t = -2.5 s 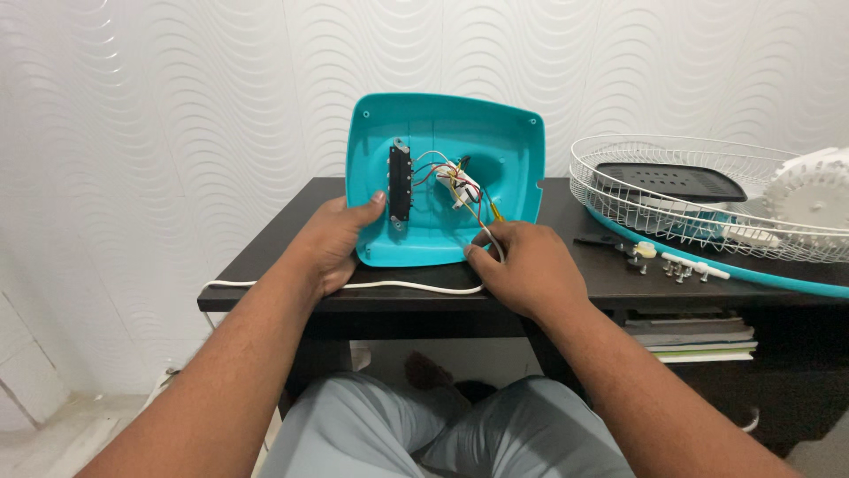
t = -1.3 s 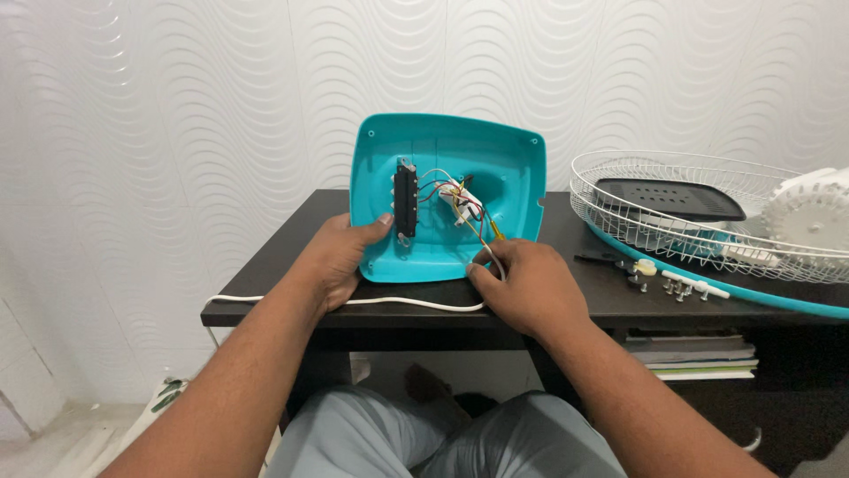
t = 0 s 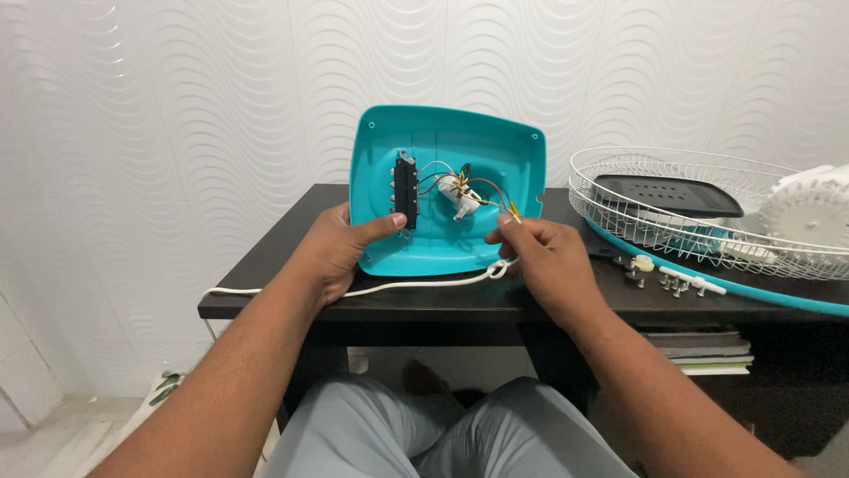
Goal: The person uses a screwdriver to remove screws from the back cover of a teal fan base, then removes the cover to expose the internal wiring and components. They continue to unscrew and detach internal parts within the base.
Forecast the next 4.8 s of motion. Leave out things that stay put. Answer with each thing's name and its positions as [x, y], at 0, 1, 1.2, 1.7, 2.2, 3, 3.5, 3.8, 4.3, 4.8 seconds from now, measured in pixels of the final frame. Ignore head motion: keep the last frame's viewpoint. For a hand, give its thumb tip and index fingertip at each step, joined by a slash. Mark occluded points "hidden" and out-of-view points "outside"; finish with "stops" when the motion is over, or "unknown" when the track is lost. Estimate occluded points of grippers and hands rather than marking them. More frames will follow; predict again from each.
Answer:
teal fan base: [447, 191] [473, 186] [462, 184] [446, 196] stops
yellow-handled screwdriver: [515, 212] [422, 138] [407, 148] [469, 261] [487, 241] [492, 246] [494, 247] [492, 247] [491, 248] [494, 241]
white power cord: [438, 283] [404, 267] [405, 270] [397, 263] stops
left hand: [403, 220]/[400, 209] [421, 232]/[365, 165] [409, 234]/[389, 186] [386, 209]/[390, 204] [383, 211]/[391, 207] [386, 222]/[391, 210] stops
right hand: [498, 221]/[485, 246] [359, 151]/[365, 165] [357, 171]/[355, 181] [468, 269]/[508, 230] [492, 260]/[484, 238] [514, 249]/[487, 240] [511, 251]/[486, 242] [510, 252]/[484, 241] [512, 244]/[487, 239] [515, 241]/[488, 240]

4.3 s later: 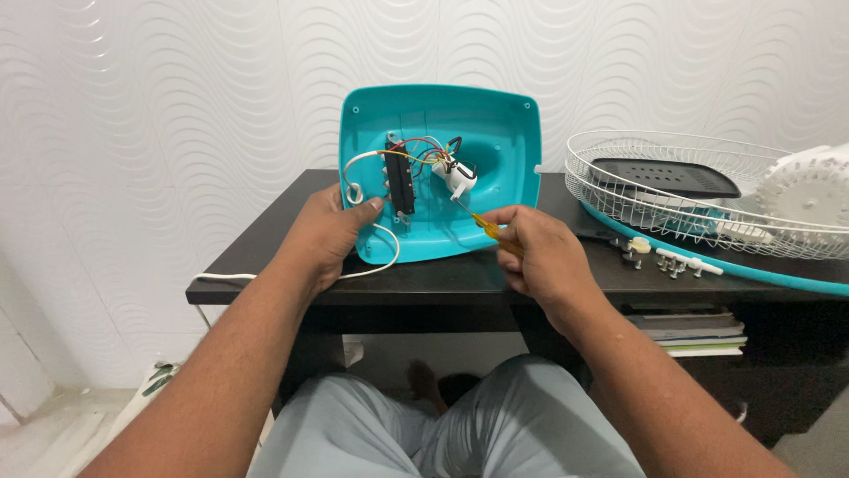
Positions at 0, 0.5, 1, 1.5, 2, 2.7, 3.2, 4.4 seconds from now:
yellow-handled screwdriver: [490, 228] [493, 221] [492, 223] [480, 214] [477, 218] [476, 223] [480, 230] [492, 233]
right hand: [510, 224]/[486, 220] [514, 221]/[486, 220] [511, 224]/[479, 220] [486, 214]/[480, 222] [477, 230]/[474, 208] [455, 207]/[478, 203] [457, 222]/[469, 209] [479, 231]/[493, 224]

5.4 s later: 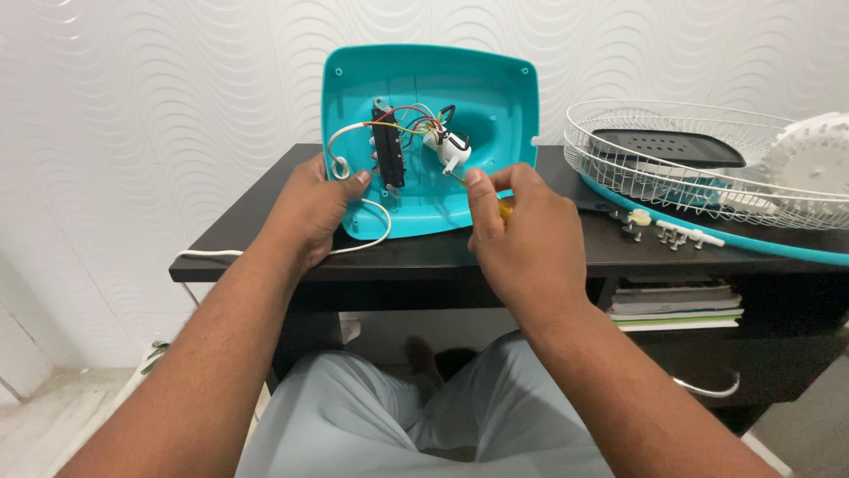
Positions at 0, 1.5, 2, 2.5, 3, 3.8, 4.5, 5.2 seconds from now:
yellow-handled screwdriver: [499, 204] [477, 157] [484, 151] [478, 148] [481, 178] [487, 180] [520, 187] [524, 190]
white cylindrical capacitor: [450, 149] [453, 149] [450, 149] [452, 149] [456, 151] [462, 153] [483, 184] [455, 206]
right hand: [478, 194]/[489, 213] [443, 170]/[455, 186] [448, 175]/[459, 175] [447, 173]/[458, 177] [451, 173]/[459, 175] [454, 182]/[463, 183] [493, 203]/[495, 197] [490, 211]/[491, 218]

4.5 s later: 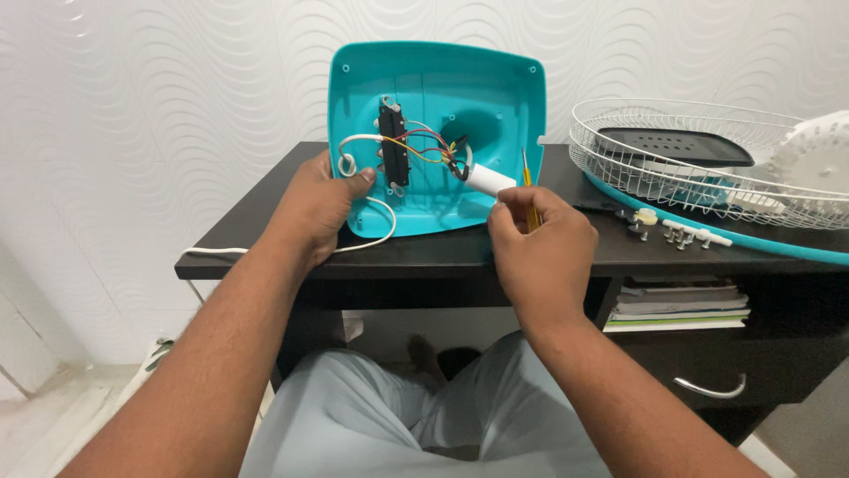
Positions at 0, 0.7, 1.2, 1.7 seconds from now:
yellow-handled screwdriver: [528, 186] [532, 188] [605, 182] [782, 203]
white cylindrical capacitor: [491, 182] [462, 204] stops
right hand: [500, 202]/[502, 195] [497, 210]/[499, 216] [583, 209]/[576, 194] [736, 234]/[740, 228]

